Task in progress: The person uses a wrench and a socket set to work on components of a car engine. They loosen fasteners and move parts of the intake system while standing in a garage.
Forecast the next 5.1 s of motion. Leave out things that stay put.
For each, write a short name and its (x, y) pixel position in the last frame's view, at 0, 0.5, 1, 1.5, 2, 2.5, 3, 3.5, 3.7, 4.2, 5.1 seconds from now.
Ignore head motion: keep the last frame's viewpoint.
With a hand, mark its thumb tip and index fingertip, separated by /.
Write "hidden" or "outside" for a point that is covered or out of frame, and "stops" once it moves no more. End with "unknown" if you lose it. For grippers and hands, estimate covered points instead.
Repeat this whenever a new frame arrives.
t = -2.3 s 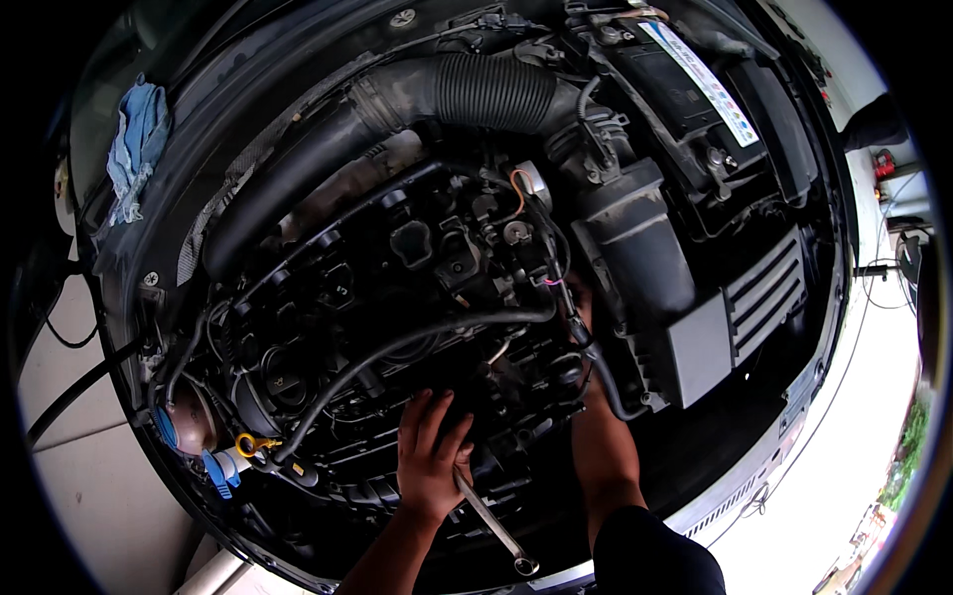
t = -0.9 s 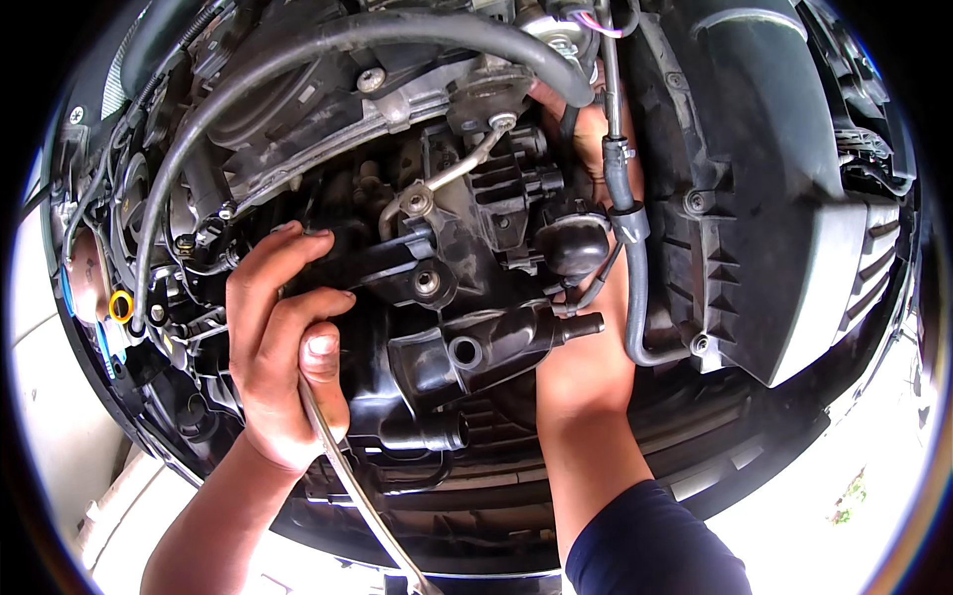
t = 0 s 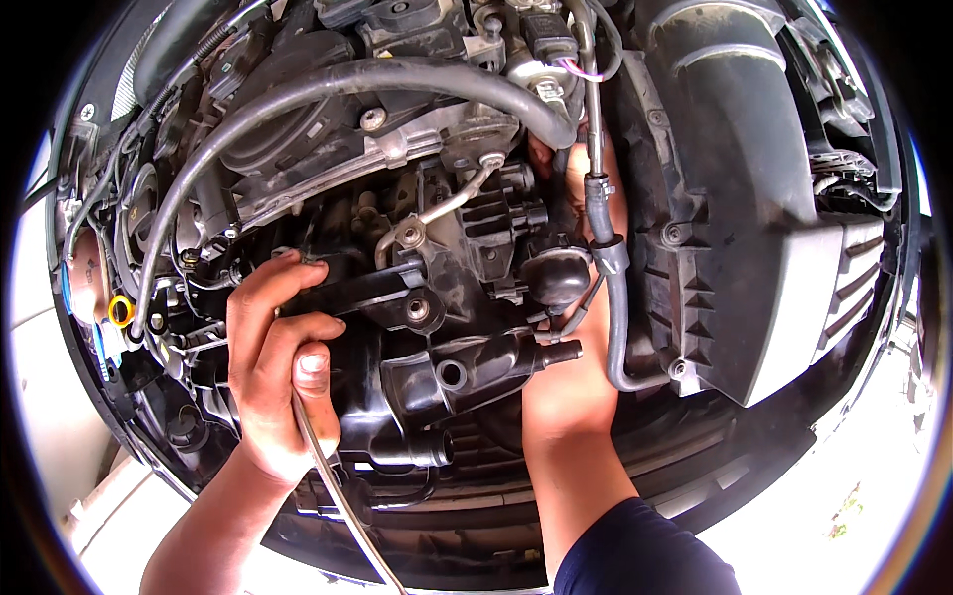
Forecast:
silver combination wrench: (340, 498) (355, 504) (420, 470) (460, 420) (403, 333) (291, 321) (320, 298) (384, 284) (381, 279) (400, 297) (305, 477)
left hand: (325, 340)/(324, 329) (333, 338)/(328, 329) (353, 330)/(351, 329) (361, 311)/(360, 304) (334, 269)/(333, 249) (275, 262)/(281, 232) (288, 264)/(291, 246) (314, 262)/(315, 247) (318, 260)/(319, 248) (324, 259)/(323, 253) (285, 541)/(283, 538)
right hand: (518, 103)/(512, 97) (517, 103)/(508, 94) (521, 165)/(523, 161) (549, 349)/(556, 332) (522, 325)/(539, 288) (544, 358)/(519, 317) (501, 310)/(507, 292) (563, 364)/(574, 337) (593, 366)/(601, 330) (581, 403)/(588, 378) (627, 473)/(641, 449)

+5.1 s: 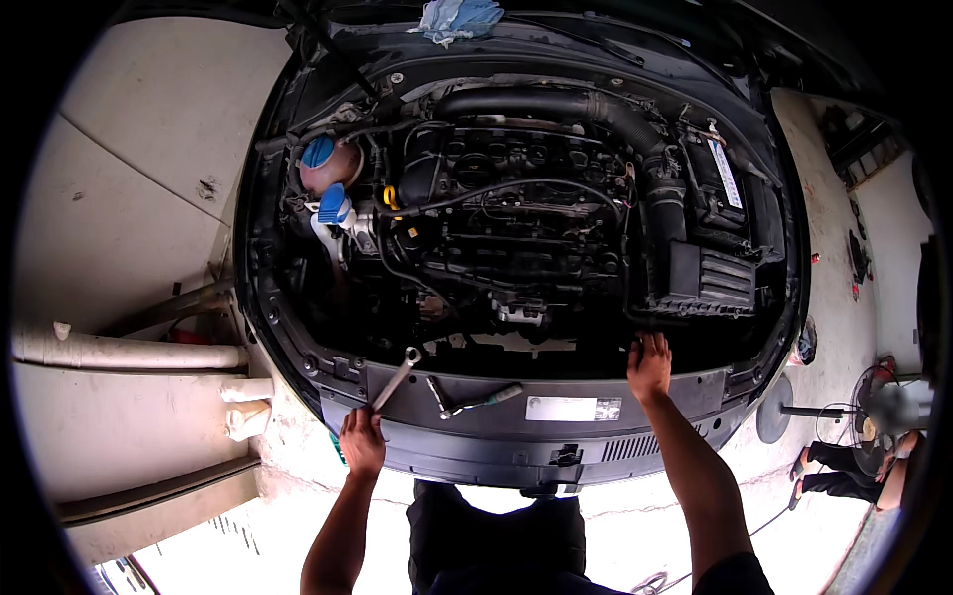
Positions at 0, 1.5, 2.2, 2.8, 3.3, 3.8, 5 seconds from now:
silver combination wrench: (392, 387) (364, 393) (392, 405) stops
green-handled ratchet: (481, 402) (472, 417) (493, 333) (352, 497) (336, 506) (409, 501) (336, 436)
black-handled socket driver: hidden hidden hidden (353, 429) (353, 429) (353, 429) (326, 466)
left hand: (371, 414)/(366, 415) (424, 402)/(418, 379) (494, 333)/(493, 341) (357, 472)/(381, 479) (337, 475)/(342, 477) (356, 431)/(351, 437) (328, 462)/(333, 458)
right hand: (625, 349)/(630, 336) (470, 427)/(467, 417) (508, 355)/(507, 355) (368, 512)/(378, 501) (348, 512)/(358, 522) (412, 506)/(419, 513) (339, 469)/(342, 467)

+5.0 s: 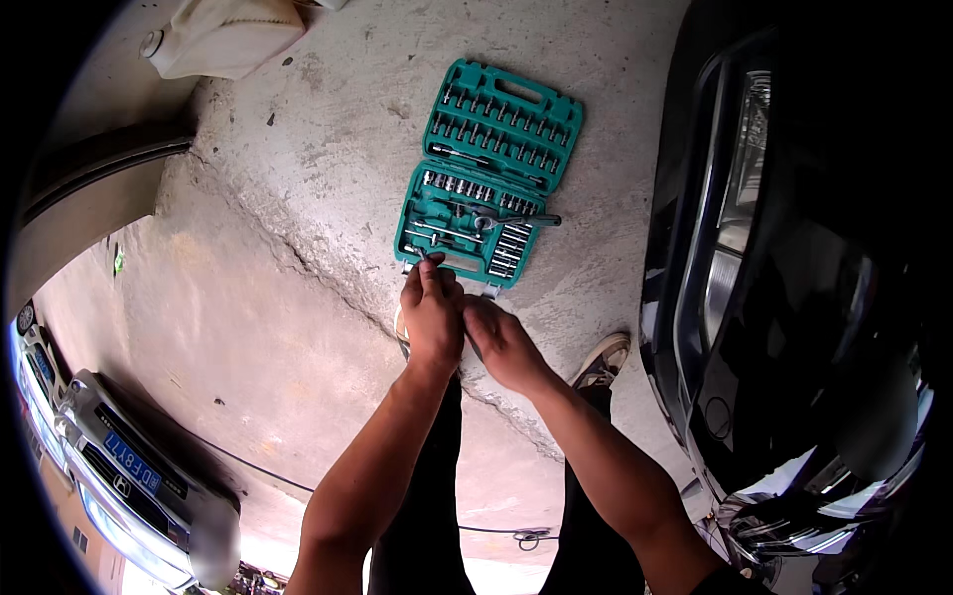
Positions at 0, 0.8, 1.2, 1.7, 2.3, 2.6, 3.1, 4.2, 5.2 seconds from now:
black-handled socket driver: (447, 286) (889, 461) (887, 451) (883, 438) (878, 423) hidden hidden hidden hidden
right hand: (474, 312)/(471, 301) (868, 455)/(867, 443) (831, 397)/(829, 379) (853, 394)/(849, 374) (849, 422)/(851, 403) unknown

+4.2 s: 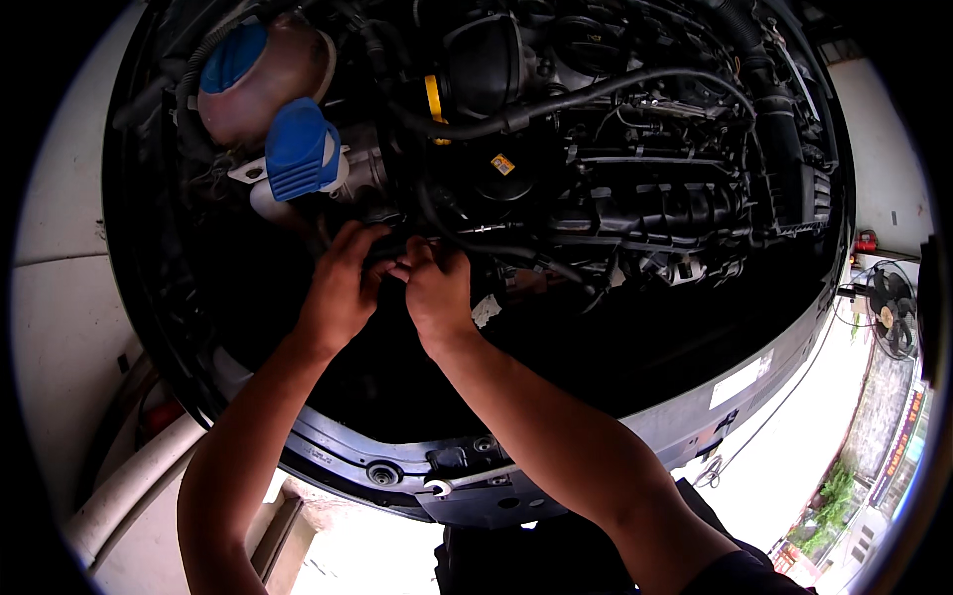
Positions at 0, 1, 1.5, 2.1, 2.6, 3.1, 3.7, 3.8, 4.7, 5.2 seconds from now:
black-handled socket driver: (399, 250) (400, 257) (394, 260) (392, 261) (389, 255) (391, 254) (380, 255) (380, 256) (375, 267) (363, 253)
left hand: (374, 265)/(387, 228) (392, 234)/(393, 262) (376, 234)/(391, 257) (373, 233)/(380, 252) (390, 236)/(381, 240) (488, 231)/(476, 215) (484, 223)/(474, 223) (483, 222)/(473, 222) (498, 230)/(480, 218) (484, 228)/(470, 225)
right hand: (412, 236)/(398, 254) (414, 223)/(406, 240) (409, 225)/(402, 242) (396, 232)/(400, 258) (394, 243)/(394, 241) (442, 223)/(399, 207) (419, 220)/(399, 218) (417, 220)/(399, 218) (380, 235)/(383, 224) (380, 232)/(375, 221)

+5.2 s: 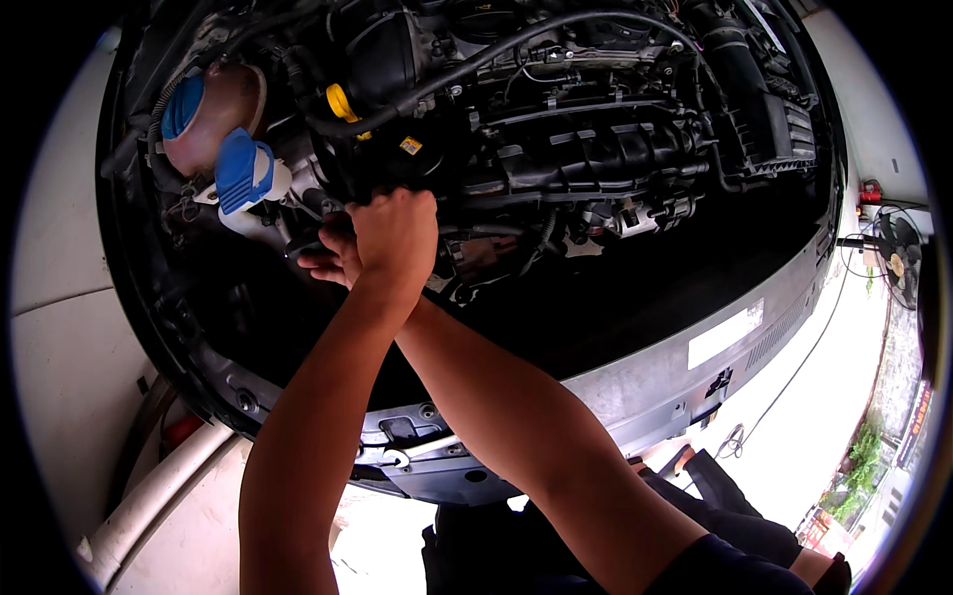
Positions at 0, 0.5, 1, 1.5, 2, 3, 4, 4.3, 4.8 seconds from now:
black-handled socket driver: (316, 248) (322, 264) (319, 270) hidden hidden hidden (584, 308) (655, 354) (431, 468)
left hand: (425, 209)/(413, 209) (420, 212)/(411, 204) (422, 211)/(412, 205) (411, 212)/(411, 211) (420, 208)/(407, 213) (429, 210)/(422, 200) (352, 284)/(346, 282) (340, 557)/(351, 548) (405, 467)/(410, 464)
right hand: (327, 227)/(326, 218) (322, 235)/(325, 226) (321, 242)/(326, 231) (330, 258)/(341, 244) (342, 274)/(355, 258) (356, 277)/(372, 265) (539, 297)/(552, 282) (573, 345)/(578, 320) (426, 476)/(433, 470)

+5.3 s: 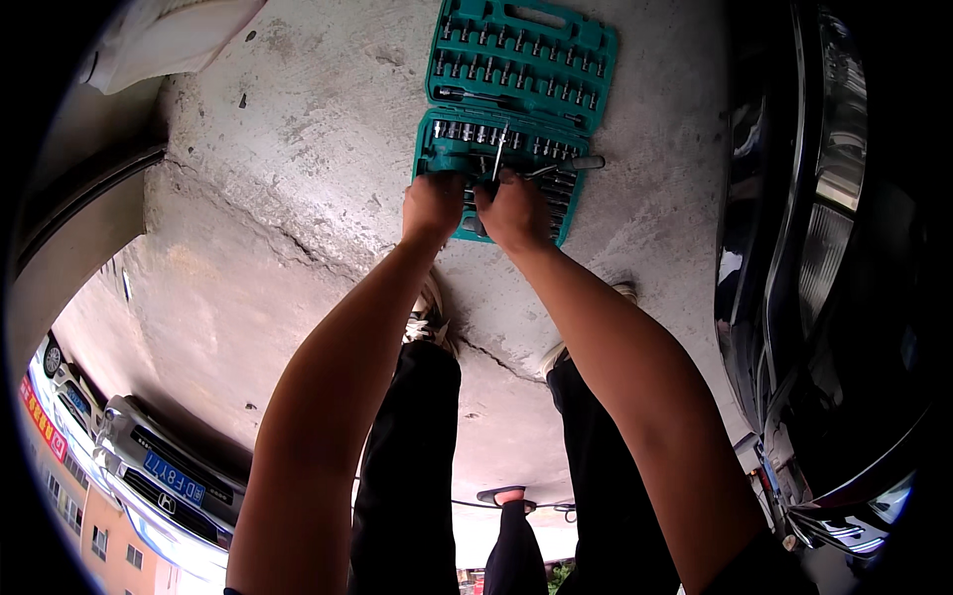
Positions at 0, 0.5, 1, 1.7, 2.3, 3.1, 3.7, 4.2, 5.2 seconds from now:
left hand: (459, 175)/(457, 180) (272, 382)/(276, 362) (775, 562)/(784, 536) outside unknown
right hand: (477, 190)/(496, 186) (692, 570)/(694, 559) outside outside (855, 547)/(864, 535) unknown

